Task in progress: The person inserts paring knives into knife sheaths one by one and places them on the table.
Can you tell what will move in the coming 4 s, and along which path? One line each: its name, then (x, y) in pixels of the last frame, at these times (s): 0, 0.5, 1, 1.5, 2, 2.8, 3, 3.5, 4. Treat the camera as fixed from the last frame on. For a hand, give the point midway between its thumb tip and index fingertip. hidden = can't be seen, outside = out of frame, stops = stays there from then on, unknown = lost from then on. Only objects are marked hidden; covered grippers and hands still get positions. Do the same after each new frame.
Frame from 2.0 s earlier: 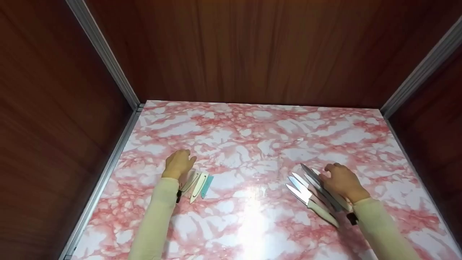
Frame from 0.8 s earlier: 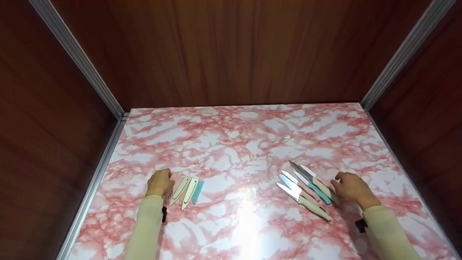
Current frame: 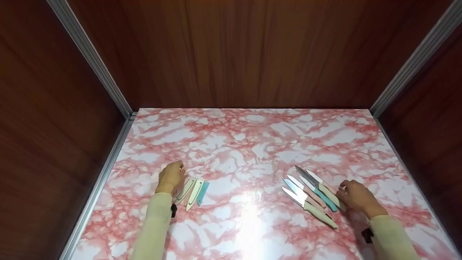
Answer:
peach knife sheath: (181, 165) (212, 160) (231, 161) (238, 167) (241, 166) (252, 165) (256, 166) (258, 166) (259, 169)
peach-handled paring knife: (323, 183) (323, 183) (323, 183) (326, 181) (333, 173) (311, 168) (305, 168) (295, 169) (295, 171)
left hand: (189, 167) (219, 162) (236, 164) (242, 169) (244, 168) (257, 167) (260, 168) (263, 168) (266, 171)
right hand: (342, 188) (340, 189) (337, 189) (338, 186) (341, 180) (315, 170) (309, 170) (299, 171) (297, 174)

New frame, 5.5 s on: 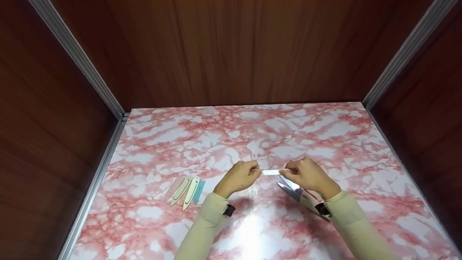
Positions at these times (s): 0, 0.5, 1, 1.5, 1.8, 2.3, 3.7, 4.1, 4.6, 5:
peach-handled paring knife: (280, 172) (279, 173) (278, 174) (278, 174) (278, 174) (276, 174) (273, 173) (271, 171) (265, 169) (267, 167)
left hand: (262, 170) (264, 171) (264, 172) (265, 173) (266, 173) (266, 173) (266, 171) (264, 170) (261, 168) (250, 166)
right hand: (287, 172) (287, 174) (284, 174) (284, 175) (285, 175) (284, 174) (282, 173) (279, 172) (272, 170) (272, 167)

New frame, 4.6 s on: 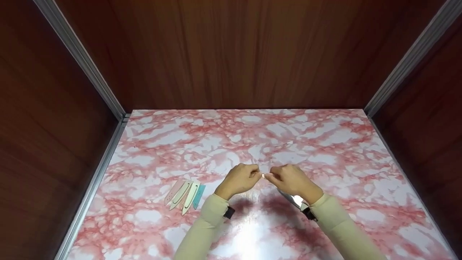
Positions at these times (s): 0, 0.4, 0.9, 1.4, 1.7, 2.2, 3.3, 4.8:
peach knife sheath: (258, 175) (255, 172) (266, 158) (269, 144) (267, 142) (259, 139) stops
peach-handled paring knife: (266, 176) (269, 173) (279, 162) (278, 150) (276, 149) (263, 148) stops
teal knife sheath: (199, 196) (199, 196) (199, 196) (199, 196) (199, 196) (199, 196) (199, 196) (208, 195)
left hand: (262, 174) (252, 172) (234, 177) (218, 185) (213, 186) (211, 189) (204, 188) (209, 195)
right hand: (274, 177) (273, 174) (286, 163) (285, 152) (281, 152) (269, 150) (268, 150) (319, 186)

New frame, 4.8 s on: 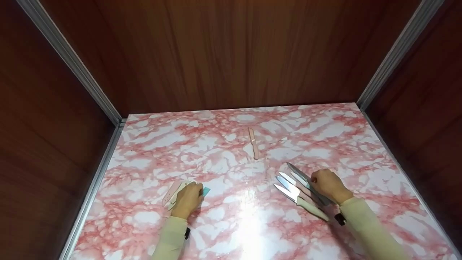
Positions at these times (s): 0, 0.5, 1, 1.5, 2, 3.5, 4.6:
teal knife sheath: (204, 193) (205, 193) (210, 184) (215, 180) (218, 180) (244, 172) (245, 177)
teal-handled paring knife: (309, 186) (308, 186) (308, 185) (308, 185) (309, 182) (275, 170) (272, 175)
left hand: (206, 194) (205, 193) (212, 186) (217, 182) (219, 181) (245, 173) (246, 176)
right hand: (314, 179) (315, 185) (317, 187) (317, 185) (313, 181) (277, 170) (275, 175)

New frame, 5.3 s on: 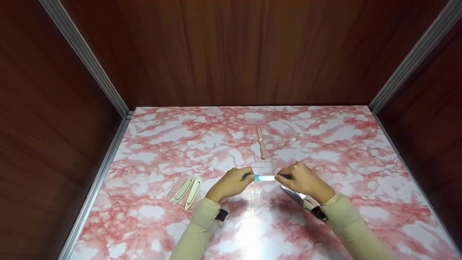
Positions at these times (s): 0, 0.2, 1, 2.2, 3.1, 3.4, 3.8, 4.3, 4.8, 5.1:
teal knife sheath: (255, 178) (255, 178) (257, 178) (261, 179) (262, 180) (263, 180) (262, 180) (260, 176) (270, 160) (273, 154)
teal-handled paring knife: (278, 178) (278, 178) (277, 178) (275, 179) (273, 179) (273, 179) (272, 179) (279, 175) (286, 163) (287, 158)
left hand: (257, 177) (257, 177) (258, 177) (263, 178) (264, 179) (265, 178) (263, 179) (250, 179) (232, 183) (223, 185)
right hand: (282, 178) (282, 179) (282, 179) (282, 179) (277, 180) (275, 180) (273, 179) (280, 175) (288, 162) (291, 158)

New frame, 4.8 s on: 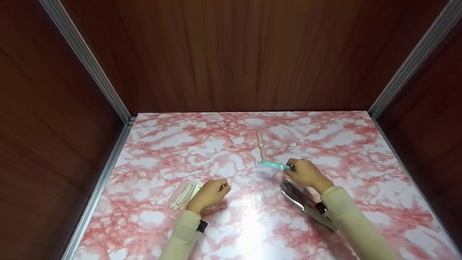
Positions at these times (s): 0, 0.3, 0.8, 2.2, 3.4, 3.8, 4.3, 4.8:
teal knife sheath: (271, 165) (273, 158) (279, 147) (269, 140) stops
teal-handled paring knife: (286, 168) (288, 163) (289, 153) (273, 150) stops
cream knife sheath: (196, 191) hidden hidden hidden (197, 189) (201, 192) (205, 193) (205, 194)
left hand: (232, 187) (224, 190) (220, 191) (219, 194) (201, 189) (202, 192) (205, 194) (206, 194)
right hand: (288, 167) (292, 163) (295, 154) (277, 150) (289, 164) (306, 167) (324, 175) (318, 195)

